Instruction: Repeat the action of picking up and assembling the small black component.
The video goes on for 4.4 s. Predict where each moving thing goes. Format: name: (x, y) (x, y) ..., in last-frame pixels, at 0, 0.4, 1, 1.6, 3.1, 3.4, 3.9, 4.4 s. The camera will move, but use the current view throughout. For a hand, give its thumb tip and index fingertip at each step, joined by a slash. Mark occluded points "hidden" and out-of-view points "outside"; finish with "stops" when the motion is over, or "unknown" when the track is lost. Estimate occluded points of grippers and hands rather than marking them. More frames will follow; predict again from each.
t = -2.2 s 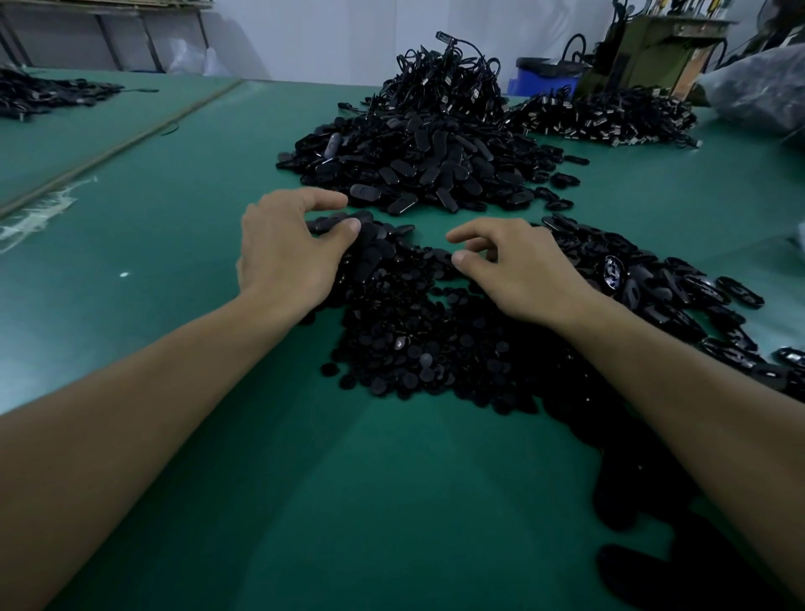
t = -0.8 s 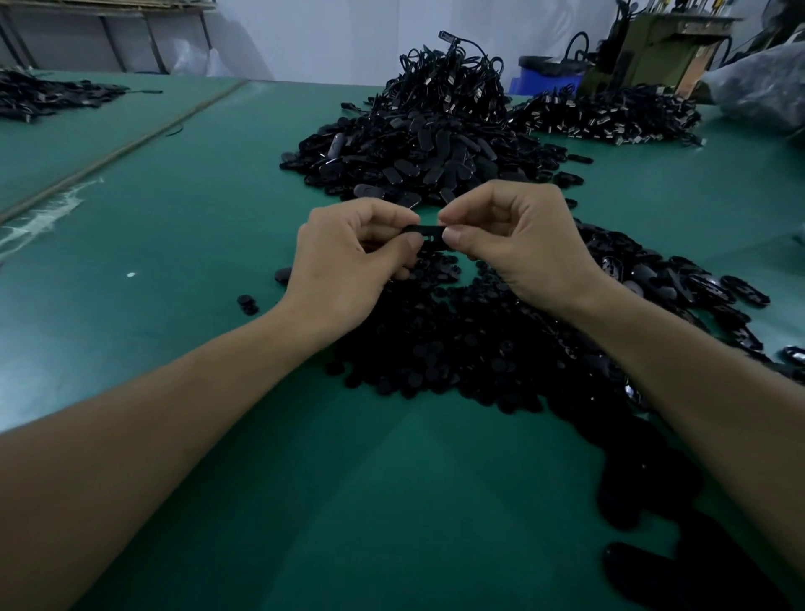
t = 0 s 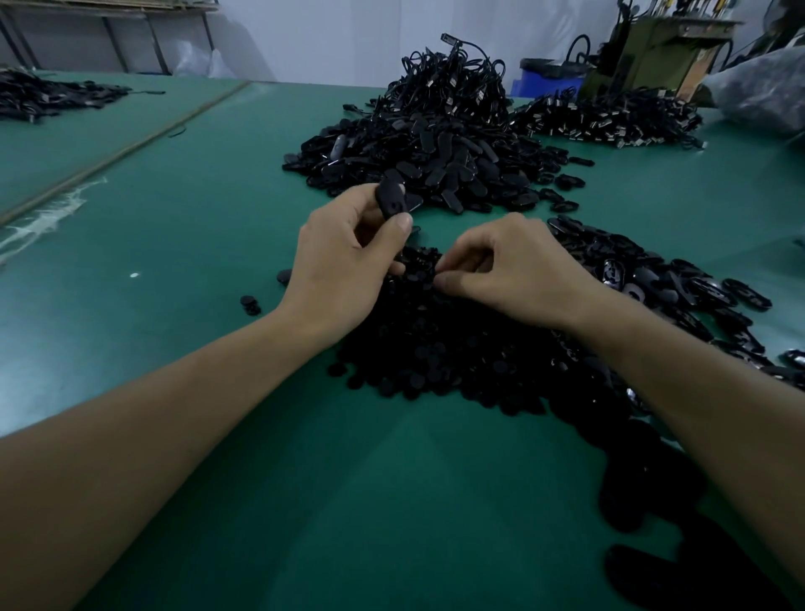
black oval plastic shell: (391, 198) (412, 204) (410, 212) (422, 233) (406, 241) (421, 237) stops
left hand: (401, 216)/(411, 198) (400, 216)/(419, 202) (395, 226)/(404, 201) (413, 243)/(434, 216) (408, 243)/(418, 233) (418, 244)/(428, 228) (421, 247)/(416, 226) (427, 244)/(418, 226)
right hand: (435, 277)/(437, 275) (437, 266)/(440, 276) (446, 241)/(439, 227) (437, 238)/(433, 236) (429, 244)/(417, 244) (432, 242)/(423, 223) (436, 245)/(435, 236) (437, 239)/(439, 237)

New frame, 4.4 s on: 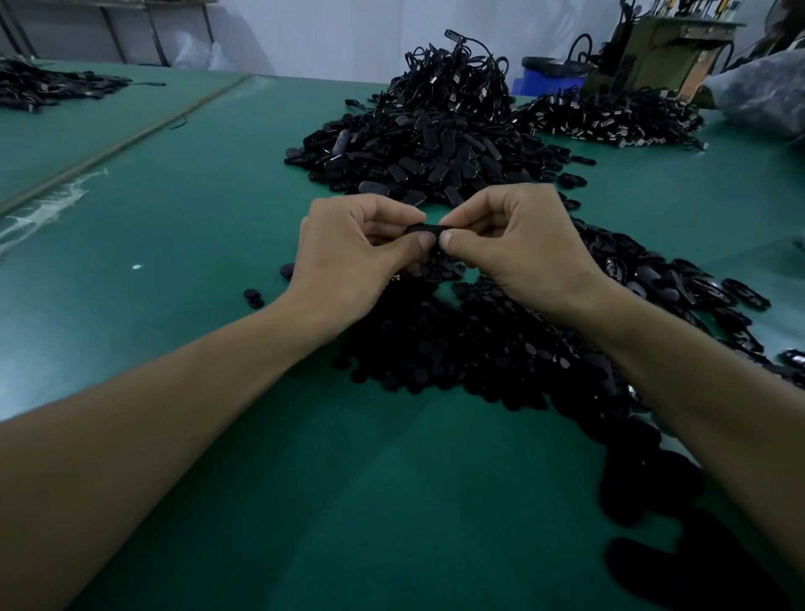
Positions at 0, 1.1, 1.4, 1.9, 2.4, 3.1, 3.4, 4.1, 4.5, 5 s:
black oval plastic shell: (429, 232) (369, 221) (366, 219) hidden hidden hidden hidden hidden hidden hidden
black oval plastic shell: hidden hidden hidden hidden (474, 229) (443, 222) (439, 225) (438, 232) (423, 218) (428, 230)
left hand: (431, 240)/(423, 222) (358, 213)/(363, 199) (358, 209)/(355, 194) (370, 205)/(376, 202) (445, 221)/(453, 226) (420, 226)/(427, 210) (427, 234)/(426, 214) (440, 242)/(445, 224) (436, 219)/(428, 219) (425, 207)/(418, 215)
right hand: (442, 235)/(444, 233) (543, 262)/(526, 252) (560, 264)/(540, 254) (567, 250)/(546, 230) (476, 209)/(456, 201) (433, 242)/(437, 224) (445, 231)/(444, 218) (442, 257)/(449, 249) (439, 281)/(456, 283) (441, 272)/(435, 265)

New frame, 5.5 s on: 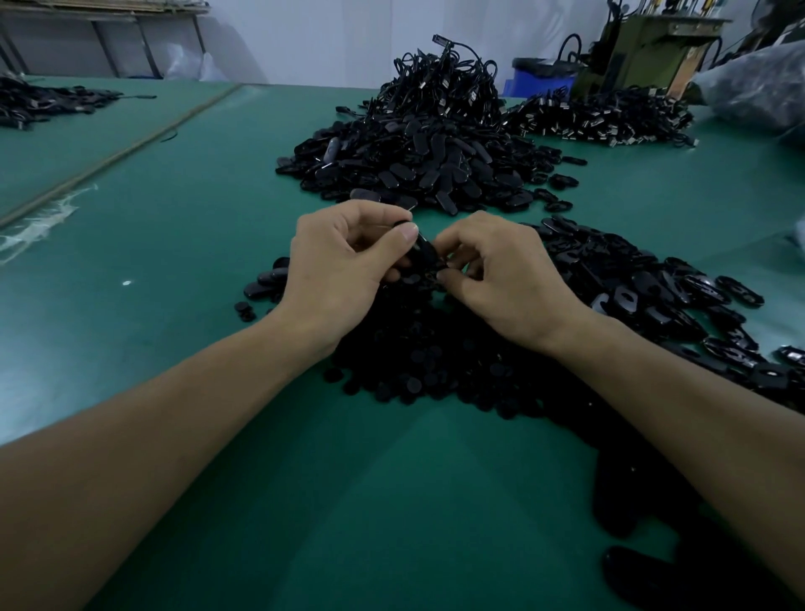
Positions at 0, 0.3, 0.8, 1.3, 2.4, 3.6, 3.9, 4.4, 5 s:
black oval plastic shell: (421, 251) (420, 239) (409, 227) (421, 233) (423, 236) (426, 238) (427, 238) (373, 204) (355, 228)
left hand: (411, 229)/(411, 221) (409, 227)/(400, 223) (395, 228)/(396, 216) (413, 240)/(412, 224) (429, 249)/(425, 225) (419, 248)/(420, 231) (420, 246)/(416, 231) (369, 209)/(370, 190) (366, 229)/(352, 216)
right hand: (441, 273)/(429, 261) (442, 262)/(430, 255) (445, 249)/(449, 221) (435, 235)/(448, 216) (438, 237)/(464, 240) (432, 243)/(436, 238) (431, 242)/(437, 239) (492, 231)/(496, 219) (522, 250)/(504, 252)

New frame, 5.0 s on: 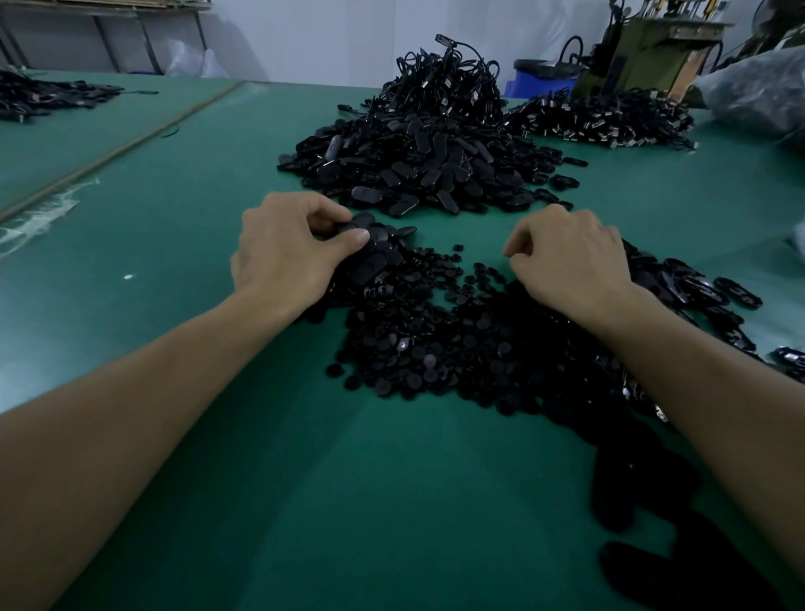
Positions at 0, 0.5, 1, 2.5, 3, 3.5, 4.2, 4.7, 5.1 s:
black oval plastic shell: hidden hidden (438, 222) (411, 210) (413, 224) (411, 231) (419, 232) stops
left hand: (368, 226)/(353, 214) (376, 212)/(374, 224) (423, 218)/(425, 212) (401, 221)/(412, 196) (404, 230)/(407, 214) (404, 241)/(410, 220) (413, 244)/(420, 221) (417, 247)/(424, 222) (423, 246)/(429, 221)
right hand: (522, 250)/(504, 251) (523, 237)/(536, 255) (451, 206)/(438, 215) (442, 288)/(453, 293) (435, 277)/(438, 283) (447, 260)/(440, 242) (437, 225)/(424, 212) (435, 233)/(424, 230) (433, 233)/(426, 228)

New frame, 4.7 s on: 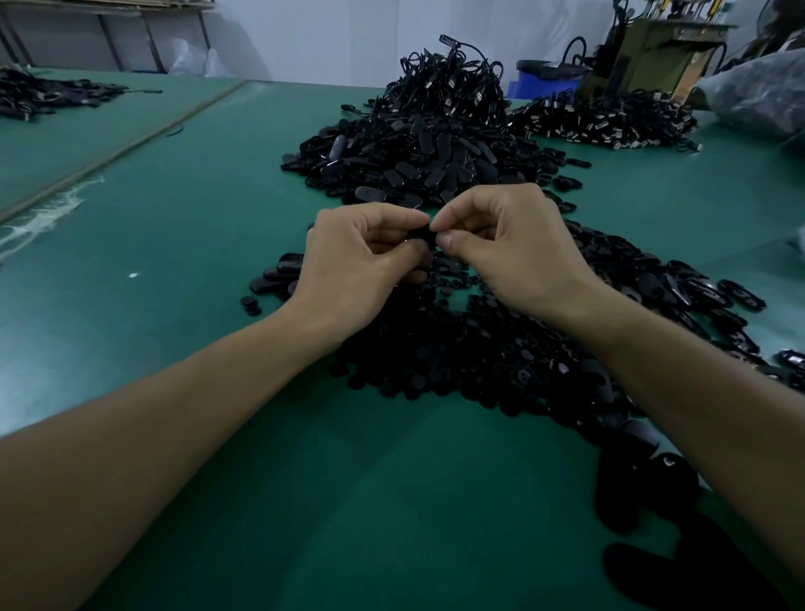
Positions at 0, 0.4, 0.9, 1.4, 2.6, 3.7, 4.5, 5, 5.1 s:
left hand: (422, 247)/(429, 222) (428, 246)/(434, 221) (417, 239)/(432, 225) (416, 233)/(419, 219) (425, 250)/(421, 233) (362, 205)/(365, 198) (422, 224)/(410, 215) (418, 225)/(420, 214) (412, 221)/(418, 214)
right hand: (439, 233)/(429, 230) (437, 233)/(431, 228) (430, 235)/(420, 227) (431, 235)/(421, 219) (434, 239)/(433, 238) (542, 222)/(510, 206) (433, 244)/(429, 236) (441, 227)/(436, 224) (438, 233)/(437, 224)

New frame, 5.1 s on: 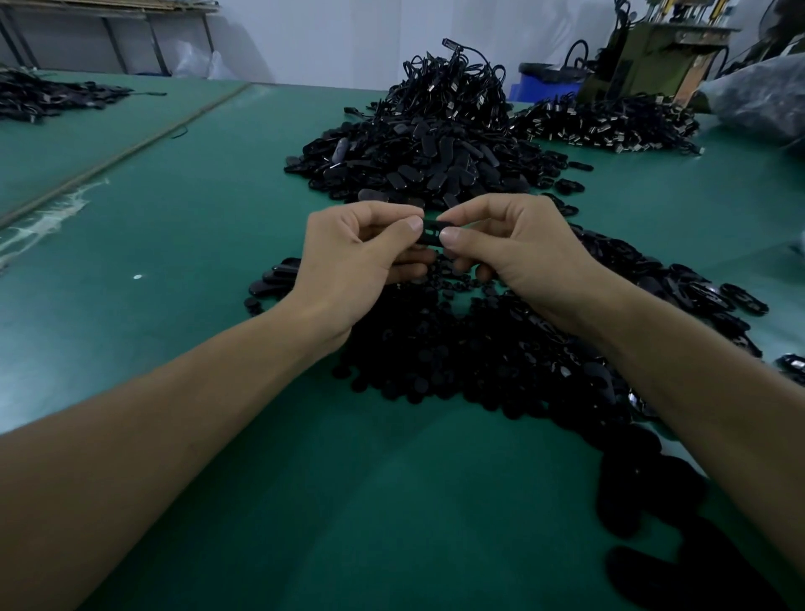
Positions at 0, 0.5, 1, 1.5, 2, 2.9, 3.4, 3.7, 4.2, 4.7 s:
black oval plastic shell: (433, 232) (417, 203) (427, 224) (424, 228) (421, 228) (430, 235) (432, 238) (433, 252) (413, 244) (426, 235)
left hand: (416, 223)/(421, 217) (423, 222)/(429, 206) (415, 234)/(426, 208) (415, 236)/(421, 213) (415, 238)/(418, 213) (429, 246)/(433, 218) (429, 251)/(434, 224) (426, 256)/(440, 232) (419, 247)/(431, 230) (430, 245)/(426, 221)
right hand: (442, 236)/(441, 227) (443, 254)/(437, 253) (439, 274)/(450, 287) (451, 230)/(461, 211) (449, 233)/(453, 213) (447, 233)/(468, 228) (447, 239)/(474, 236) (446, 247)/(462, 255) (442, 241)/(434, 231) (440, 242)/(438, 233)

